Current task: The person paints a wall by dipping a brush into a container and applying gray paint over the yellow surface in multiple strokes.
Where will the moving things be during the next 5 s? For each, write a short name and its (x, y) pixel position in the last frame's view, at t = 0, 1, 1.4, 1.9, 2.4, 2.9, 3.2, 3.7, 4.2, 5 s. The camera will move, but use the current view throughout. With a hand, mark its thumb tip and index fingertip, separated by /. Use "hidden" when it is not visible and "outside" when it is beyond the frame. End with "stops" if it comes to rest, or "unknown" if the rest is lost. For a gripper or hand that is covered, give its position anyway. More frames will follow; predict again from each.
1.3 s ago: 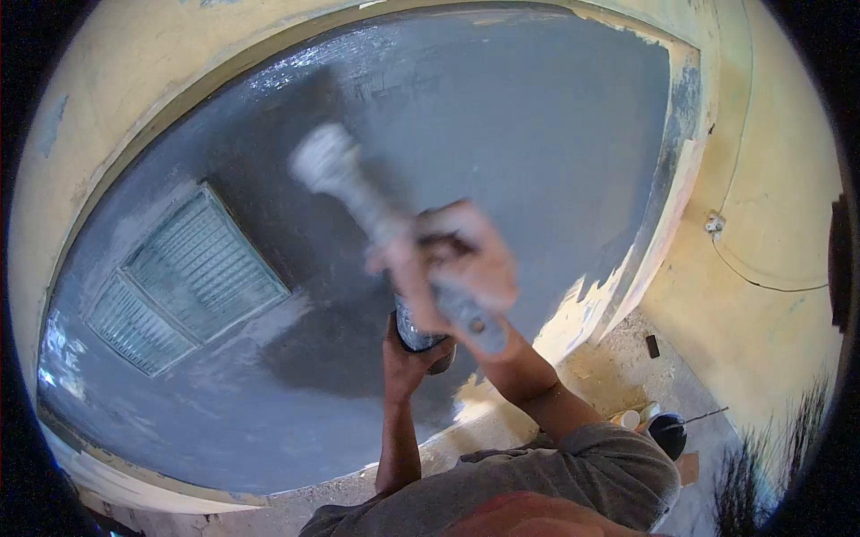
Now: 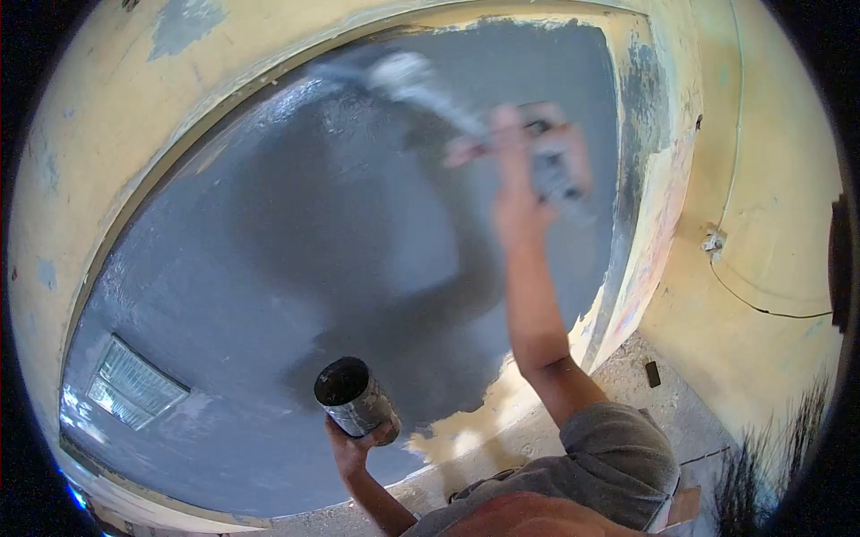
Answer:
paint-stained gray paintbrush: (457, 117) (582, 76) (516, 104) (555, 91) (660, 75) (663, 89) (637, 87) (635, 89) (658, 90) (625, 84)
small metal paint can: (356, 400) (391, 386) (373, 399) (405, 382) (505, 328) (524, 319) (507, 327) (491, 340) (502, 345) (504, 344)
left hand: (384, 426)/(338, 400) (413, 419)/(378, 382) (396, 431)/(366, 396) (430, 414)/(396, 378) (534, 356)/(483, 327) (552, 343)/(509, 318) (536, 350)/(491, 324) (518, 363)/(472, 340) (529, 372)/(492, 342) (528, 375)/(495, 340)
right hand: (507, 117)/(519, 140) (608, 85)/(615, 108) (549, 115)/(553, 142) (589, 97)/(603, 120) (673, 87)/(676, 103) (680, 105)/(682, 120) (657, 99)/(658, 115) (647, 103)/(648, 121) (664, 99)/(661, 110) (653, 95)/(660, 118)

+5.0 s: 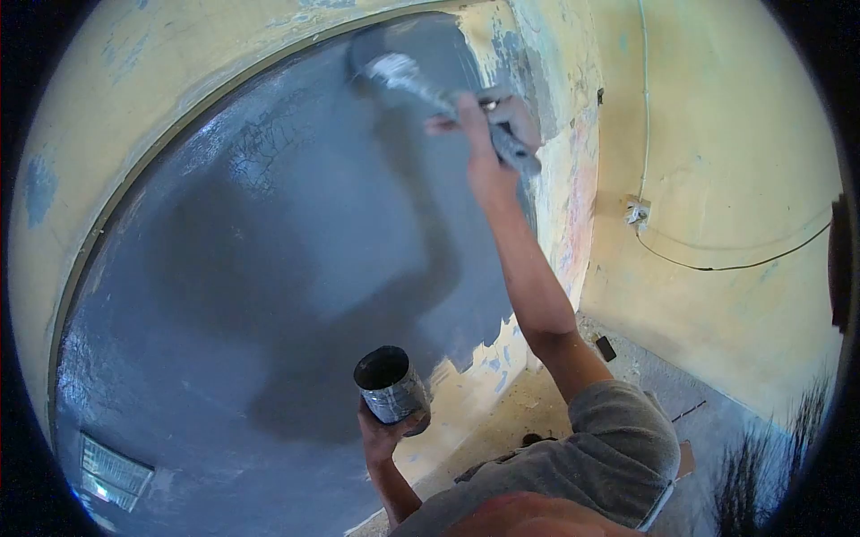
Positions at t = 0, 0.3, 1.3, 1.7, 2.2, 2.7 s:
paint-stained gray paintbrush: (438, 98) (463, 215) (593, 379) (503, 378) (466, 382) (451, 388)
small metal paint can: (391, 388) (392, 385) (495, 391) (478, 401) (443, 414) (434, 422)
left hand: (420, 415)/(385, 384) (420, 411)/(385, 380) (503, 421)/(493, 375) (478, 414)/(478, 384) (457, 428)/(442, 398) (460, 436)/(432, 404)
right hand: (477, 100)/(495, 124) (556, 200)/(563, 217) (646, 349)/(650, 355) (496, 381)/(500, 377) (498, 189)/(490, 162) (467, 29)/(478, 9)

